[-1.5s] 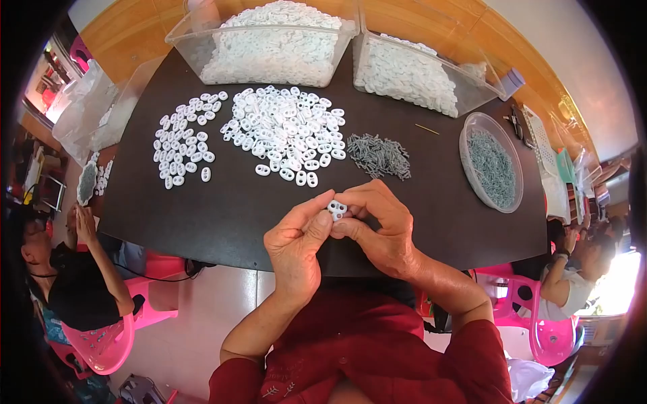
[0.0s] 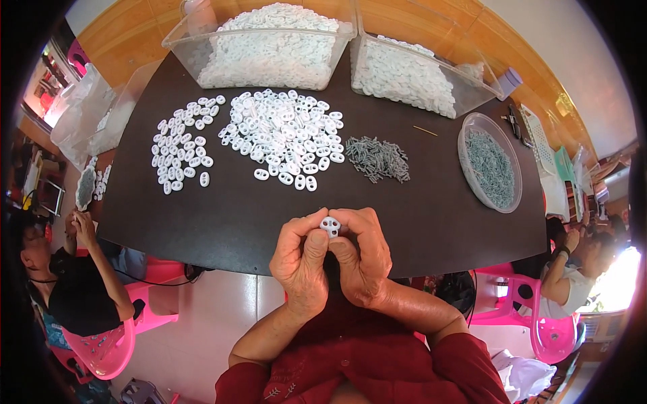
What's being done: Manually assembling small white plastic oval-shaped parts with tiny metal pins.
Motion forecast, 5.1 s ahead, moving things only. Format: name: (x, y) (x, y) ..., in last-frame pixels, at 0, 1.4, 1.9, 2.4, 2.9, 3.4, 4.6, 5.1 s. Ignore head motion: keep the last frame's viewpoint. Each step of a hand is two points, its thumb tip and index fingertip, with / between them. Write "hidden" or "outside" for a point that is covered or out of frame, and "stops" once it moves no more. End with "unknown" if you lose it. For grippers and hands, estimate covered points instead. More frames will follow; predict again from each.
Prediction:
white oval two-hole cord lock: (330, 226) (346, 228) hidden hidden hidden hidden hidden hidden
left hand: (318, 235)/(320, 215) (335, 233)/(341, 215) (246, 190)/(245, 176) (255, 185)/(253, 184) (281, 203)/(298, 179) (226, 198)/(234, 174) (258, 210)/(268, 188) (262, 222)/(266, 197)
right hand: (330, 235)/(336, 216) (359, 227)/(362, 218) (478, 63)/(477, 54) (407, 149)/(403, 142) (346, 180)/(339, 175) (355, 180)/(349, 175) (325, 184)/(319, 180) (325, 187)/(319, 184)

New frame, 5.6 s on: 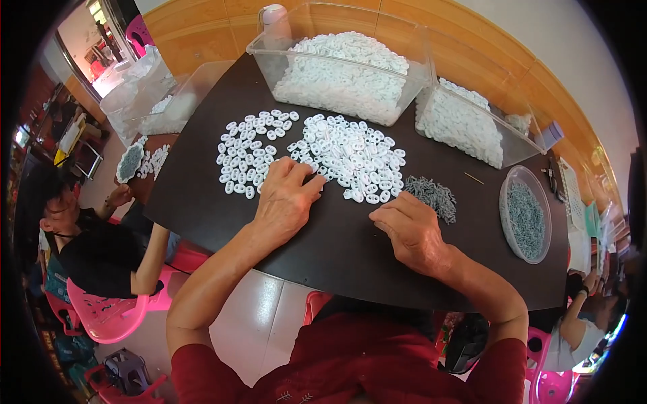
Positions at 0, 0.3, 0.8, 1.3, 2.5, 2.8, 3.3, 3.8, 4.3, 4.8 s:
small white plastic insert: hidden (317, 172) (346, 221) (349, 226) (385, 242) (383, 242) (382, 243) (388, 247) (385, 247) (393, 244)
tiny gray metal pin: hidden hidden hidden hidden hidden hidden hidden (405, 240) (391, 247) (392, 247)
left hand: (311, 192)/(322, 178) (313, 196)/(319, 189) (340, 229)/(356, 188) (343, 234)/(363, 196) (386, 243)/(385, 238) (383, 244)/(383, 236) (382, 243)/(384, 237) (383, 242)/(385, 237) (382, 243)/(381, 244) (395, 246)/(395, 245)
right hand: (381, 222)/(377, 217) (378, 222)/(376, 216) (363, 226)/(361, 218) (359, 229)/(360, 225) (440, 218)/(439, 211) (435, 221)/(434, 215) (414, 234)/(417, 236) (410, 243)/(413, 238) (398, 250)/(397, 242) (406, 250)/(405, 244)

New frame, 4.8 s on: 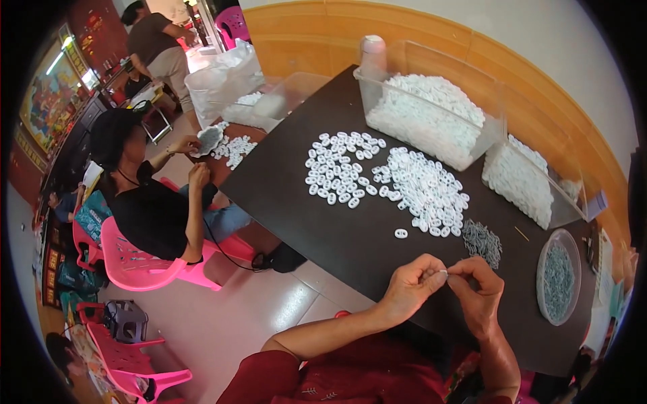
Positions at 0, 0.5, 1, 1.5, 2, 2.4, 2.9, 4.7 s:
white oval plastic shell: (401, 233) (401, 233) (401, 233) (401, 233) (401, 233) (401, 233) (401, 233) (442, 264)
small white plastic insert: (443, 273) (436, 269) (439, 276) (435, 277) (433, 272) (431, 273) (390, 256) (426, 274)
tiny gray metal pin: (442, 275) (443, 276) (444, 277) (440, 279) (437, 275) (434, 276) (397, 256) (432, 272)
left hand: (444, 275)/(444, 274) (434, 269)/(437, 267) (439, 276)/(440, 274) (435, 278)/(435, 278) (433, 272)/(434, 273) (432, 275)/(432, 272) (389, 257)/(392, 256) (424, 274)/(426, 260)
right hand: (452, 281)/(453, 274) (447, 276)/(450, 265) (449, 281)/(452, 272) (444, 283)/(447, 273) (441, 280)/(443, 273) (439, 276)/(441, 275) (424, 248)/(425, 238) (447, 263)/(446, 258)

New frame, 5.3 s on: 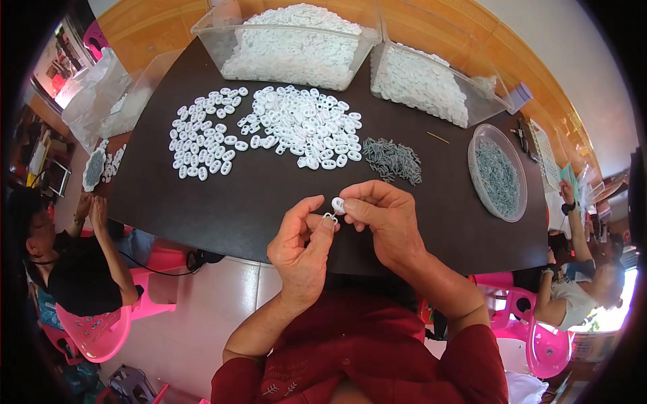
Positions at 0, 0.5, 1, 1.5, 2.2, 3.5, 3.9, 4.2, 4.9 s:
white oval plastic shell: (339, 205) (337, 206) (335, 209) (343, 210) (341, 215) (338, 227) (338, 237) (343, 234) (468, 65)
small white plastic insert: (331, 218) (330, 217) (331, 217) (343, 218) (341, 223) (338, 234) (338, 242) hidden hidden
left hand: (328, 220)/(320, 197) (328, 221)/(318, 198) (328, 217)/(322, 195) (332, 216)/(333, 200) (335, 223)/(334, 201) (331, 235)/(331, 213) (333, 243)/(332, 224) (335, 235)/(334, 221) (253, 175)/(256, 159)
right hand: (347, 202)/(344, 194) (347, 206)/(345, 196) (341, 221)/(340, 204) (346, 223)/(347, 202) (346, 226)/(345, 204) (335, 233)/(345, 215) (333, 239)/(344, 226) (339, 236)/(346, 220) (475, 69)/(476, 61)

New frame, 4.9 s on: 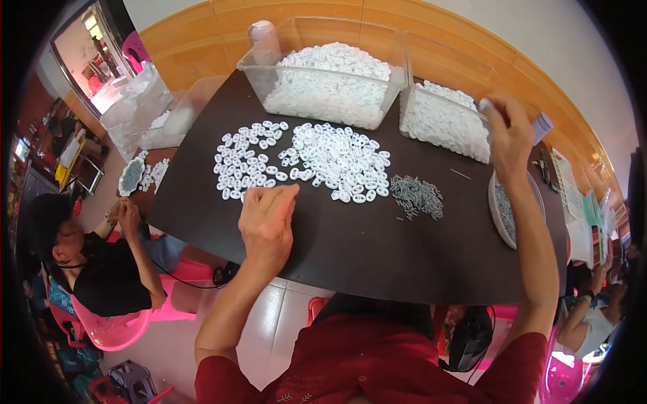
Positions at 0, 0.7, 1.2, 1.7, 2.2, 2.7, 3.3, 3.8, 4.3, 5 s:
small white plastic insert: hidden hidden hidden hidden hidden (322, 212) (355, 219) (364, 251) (367, 249) (365, 244)
left hand: (291, 202)/(295, 188) (292, 182)/(297, 176) (297, 191)/(297, 188) (295, 192)/(297, 190) (283, 180)/(276, 178) (317, 208)/(309, 204) (330, 223)/(330, 207) (370, 255)/(367, 246) (368, 248)/(367, 241) (366, 243)/(368, 240)
right hand: (491, 107)/(492, 98) (474, 107)/(474, 98) (392, 183)/(389, 176) (339, 203)/(335, 192) (358, 201)/(357, 196) (330, 207)/(331, 212) (364, 217)/(361, 223) (381, 249)/(378, 253) (411, 221)/(410, 214) (391, 239)/(394, 233)

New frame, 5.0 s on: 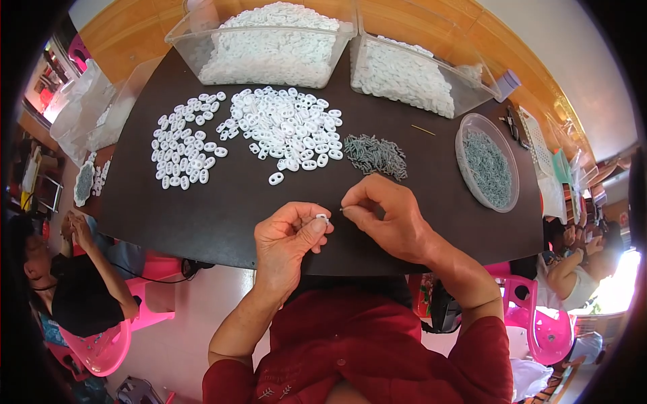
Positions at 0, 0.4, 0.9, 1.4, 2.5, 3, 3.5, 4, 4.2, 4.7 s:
small white plastic insert: (322, 218) (327, 220) (327, 222) (318, 218) (284, 224) (282, 218) (303, 212) (312, 214) stops
white oval plastic shell: (276, 178) (276, 178) (276, 178) (276, 178) hidden (311, 204) (327, 207) (330, 204) (325, 205) (321, 209)
tiny gray metal pin: (342, 210) (335, 221) (330, 220) (324, 218) (293, 223) (291, 217) (312, 211) (321, 212) stops
left hand: (324, 217)/(325, 213) (329, 220)/(329, 218) (331, 223)/(332, 221) (319, 217)/(322, 215) (282, 225)/(286, 217) (281, 218)/(284, 212) (301, 213)/(304, 205) (313, 217)/(313, 206) stops
right hand: (352, 210)/(355, 203) (341, 221)/(341, 212) (336, 222)/(337, 213) (330, 218)/(331, 211) (293, 207)/(289, 195) (315, 205)/(312, 196) (332, 201)/(322, 201) (336, 202)/(329, 193) (332, 202)/(326, 194) (331, 208)/(323, 200)

